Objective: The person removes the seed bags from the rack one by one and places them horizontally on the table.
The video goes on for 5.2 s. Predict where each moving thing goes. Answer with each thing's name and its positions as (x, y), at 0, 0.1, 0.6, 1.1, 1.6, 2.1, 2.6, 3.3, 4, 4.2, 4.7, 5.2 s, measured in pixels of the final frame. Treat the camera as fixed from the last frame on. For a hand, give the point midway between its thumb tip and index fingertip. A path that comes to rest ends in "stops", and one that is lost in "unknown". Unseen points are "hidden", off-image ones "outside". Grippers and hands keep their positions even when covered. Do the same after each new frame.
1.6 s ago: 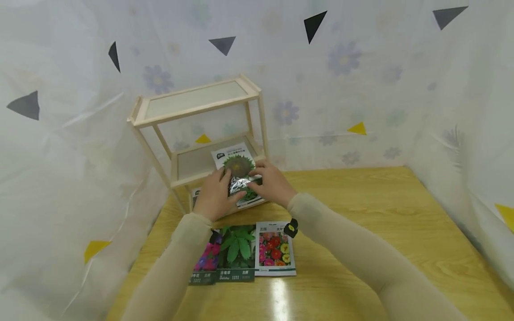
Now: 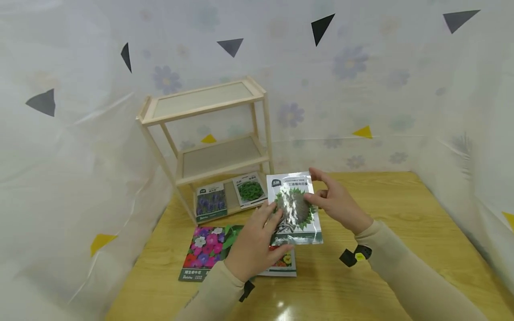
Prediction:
sunflower seed packet: (294, 209) (295, 211) (301, 217) (308, 224) (315, 236) (315, 243) stops
left hand: (290, 228) (291, 230) (297, 237) (304, 241) (314, 252) (316, 258) (315, 259) (314, 263) stops
right hand: (308, 181) (309, 182) (314, 191) (319, 200) (322, 215) (323, 223) (320, 224) stops

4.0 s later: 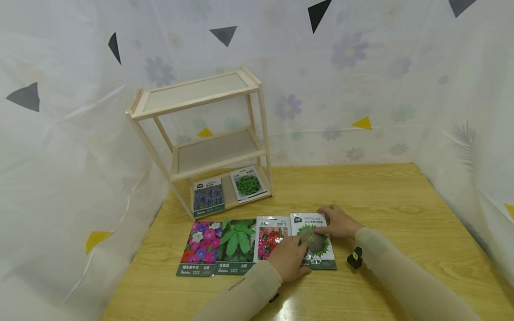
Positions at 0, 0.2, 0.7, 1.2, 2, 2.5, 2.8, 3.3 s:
left hand: (312, 258) (312, 258) (313, 258) (312, 257) (312, 257) (292, 237) (252, 210) (221, 197)
right hand: (318, 221) (317, 221) (318, 221) (318, 221) (318, 221) (316, 212) (287, 211) (238, 211)

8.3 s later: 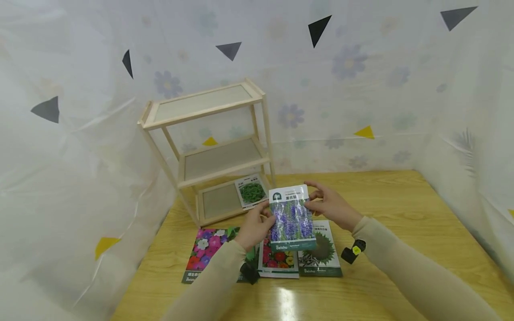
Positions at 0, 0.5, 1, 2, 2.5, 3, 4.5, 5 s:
lavender seed packet: (292, 218) (307, 215) (320, 219) (343, 228) (351, 237) (357, 243) stops
left hand: (276, 208) (299, 223) (312, 232) (340, 242) (348, 248) (357, 255) stops
right hand: (306, 192) (324, 191) (335, 193) (353, 206) (358, 214) (362, 223) stops

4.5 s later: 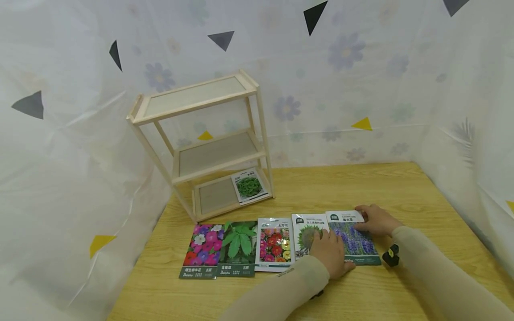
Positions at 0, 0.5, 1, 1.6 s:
left hand: (351, 251) (353, 252) (340, 232) (273, 200)
right hand: (356, 218) (356, 217) (349, 206) (298, 205)

